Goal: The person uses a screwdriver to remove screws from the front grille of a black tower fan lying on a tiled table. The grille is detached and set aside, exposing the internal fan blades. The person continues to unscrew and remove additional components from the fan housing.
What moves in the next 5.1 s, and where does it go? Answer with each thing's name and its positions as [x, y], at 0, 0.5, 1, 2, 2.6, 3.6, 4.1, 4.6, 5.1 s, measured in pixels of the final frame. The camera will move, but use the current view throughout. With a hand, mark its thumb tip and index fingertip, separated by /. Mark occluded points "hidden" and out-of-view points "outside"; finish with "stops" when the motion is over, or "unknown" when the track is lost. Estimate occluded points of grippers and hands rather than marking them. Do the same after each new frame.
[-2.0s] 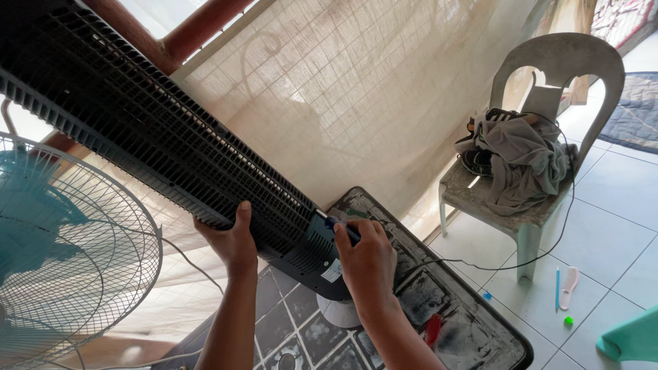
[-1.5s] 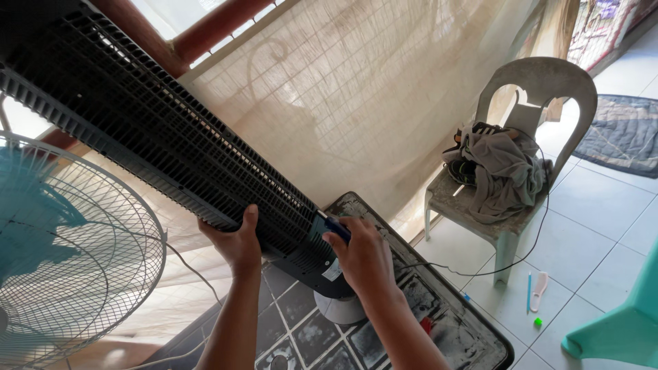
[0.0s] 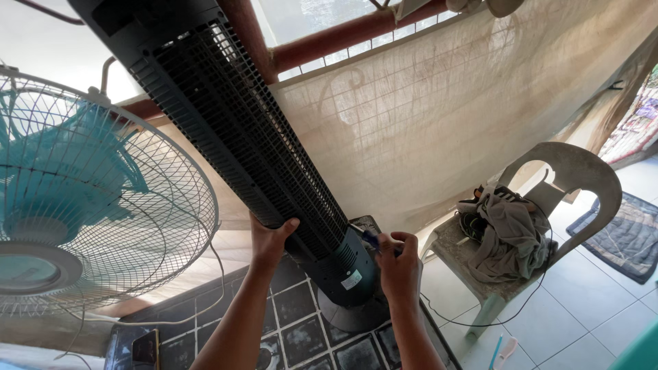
black tower fan: [252, 154] [253, 161] [258, 159] [263, 193] outside outside outside outside outside
blue-handled screwdriver: [372, 238] [374, 238] [373, 236] [374, 241] [322, 270] [250, 358] [255, 348] [260, 327] [248, 322]
left hand: [299, 216]/[269, 195] [298, 220]/[274, 196] [295, 223]/[282, 197] [295, 294]/[238, 254] outside outside outside outside/[237, 339] outside/[244, 336]
right hand: [384, 236]/[394, 237] [391, 234]/[395, 243] [385, 241]/[392, 242] [377, 238]/[376, 229] [329, 265]/[328, 254] [249, 362]/[256, 346] [256, 355]/[260, 340] [254, 333]/[264, 320] [246, 324]/[246, 313]

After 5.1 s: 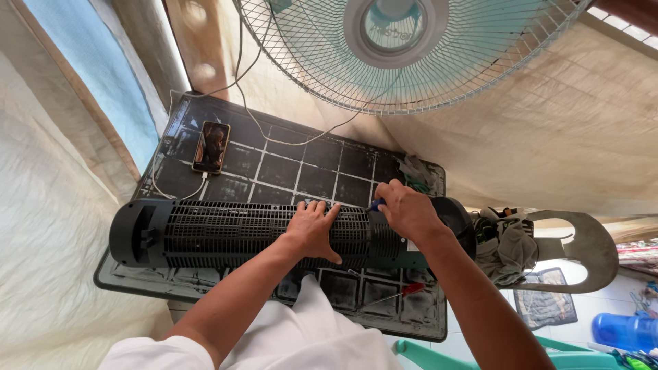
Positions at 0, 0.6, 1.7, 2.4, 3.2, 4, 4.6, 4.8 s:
blue-handled screwdriver: [377, 205] [380, 208] [379, 208] [402, 211] hidden [375, 209] [377, 212] [379, 215]
right hand: [376, 205]/[380, 196] [382, 207]/[394, 203] [371, 214]/[392, 204] [406, 208]/[414, 208] [374, 216]/[382, 208] [374, 213]/[382, 201] [381, 215]/[394, 215] [375, 219]/[382, 205]

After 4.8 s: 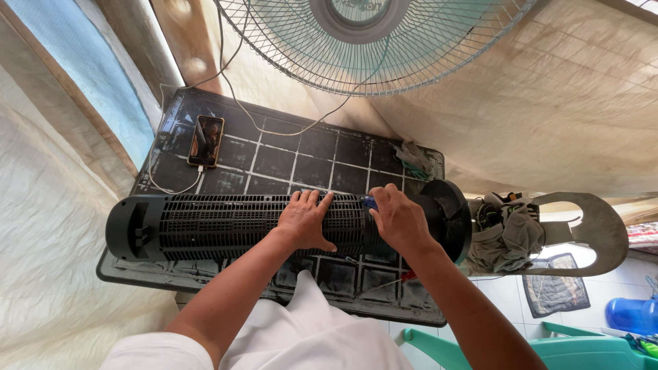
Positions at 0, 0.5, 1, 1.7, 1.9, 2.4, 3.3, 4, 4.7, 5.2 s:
blue-handled screwdriver: [370, 203] [373, 198] [371, 199] [368, 199] [368, 200] [368, 200] [368, 200] [372, 198] [378, 206] [387, 206]
right hand: [366, 208]/[373, 194] [369, 199]/[386, 193] [373, 199]/[383, 189] [371, 203]/[385, 196] [364, 208]/[366, 188] [371, 205]/[387, 204] [368, 204]/[380, 191] [370, 201]/[383, 198] [381, 217]/[384, 203] [392, 213]/[398, 202]

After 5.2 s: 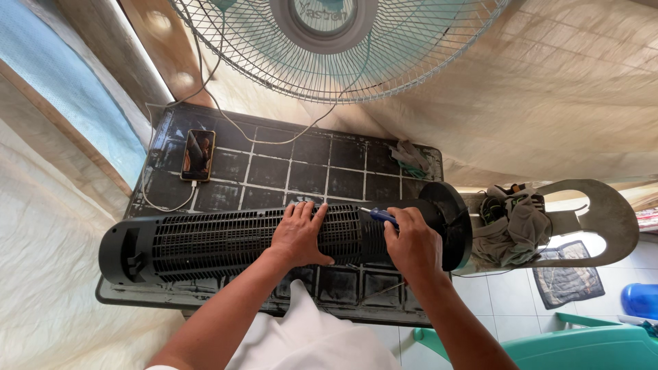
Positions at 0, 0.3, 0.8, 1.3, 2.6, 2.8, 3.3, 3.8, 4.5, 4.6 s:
black tower fan: [280, 239] [279, 241] [279, 238] [282, 237] [281, 238] [282, 236] [283, 237] [293, 238] [300, 235] [297, 234]
blue-handled screwdriver: [381, 216] [387, 228] [392, 260] [382, 254] [410, 241] [406, 282] [379, 285] [376, 278] hidden hidden
right hand: [387, 222]/[392, 211] [390, 229]/[397, 221] [397, 263]/[406, 256] [381, 257]/[390, 246] [418, 250]/[427, 240] [414, 284]/[414, 276] [383, 288]/[382, 275] [387, 286]/[378, 270] [353, 210]/[358, 189] [354, 208]/[359, 190]

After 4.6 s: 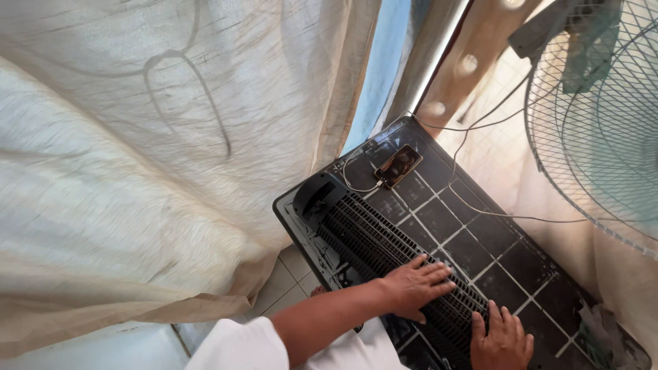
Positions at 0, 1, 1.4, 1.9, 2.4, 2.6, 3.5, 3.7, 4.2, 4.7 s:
black tower fan: [411, 281] [404, 274] [404, 273] [408, 280] [403, 282] [399, 276] [403, 275] [405, 278] [415, 285] [415, 281]
left hand: [421, 323]/[454, 284] [329, 203]/[324, 194] [328, 205]/[323, 196] [325, 207]/[321, 197] [324, 206]/[319, 194] [324, 205]/[320, 193] [326, 196]/[327, 186] [340, 201]/[334, 172] [411, 323]/[464, 280] [425, 339]/[486, 301]
right hand: [476, 314]/[495, 305] [352, 255]/[376, 208] [353, 258]/[376, 210] [354, 255]/[374, 208] [364, 213]/[379, 219] [388, 230]/[404, 241] [432, 257]/[444, 280] [433, 258]/[445, 281] [446, 359]/[493, 315] [449, 359]/[493, 312]

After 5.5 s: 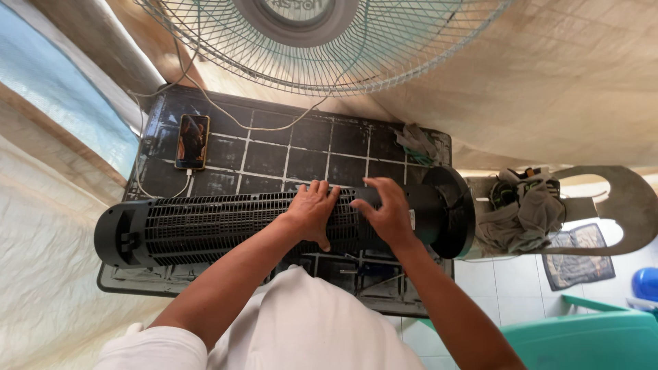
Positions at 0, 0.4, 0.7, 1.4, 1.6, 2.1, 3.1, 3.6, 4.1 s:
blue-handled screwdriver: [368, 269] [367, 272] [366, 271] [393, 212] [379, 204] [364, 194] [364, 187] [363, 187] [359, 191]
right hand: [354, 204]/[367, 184] [375, 278]/[375, 262] [377, 278]/[372, 263] [394, 222]/[404, 210] [382, 210]/[394, 204] [367, 202]/[381, 198] [362, 195]/[376, 183] [361, 190]/[366, 176] [355, 194]/[364, 176]

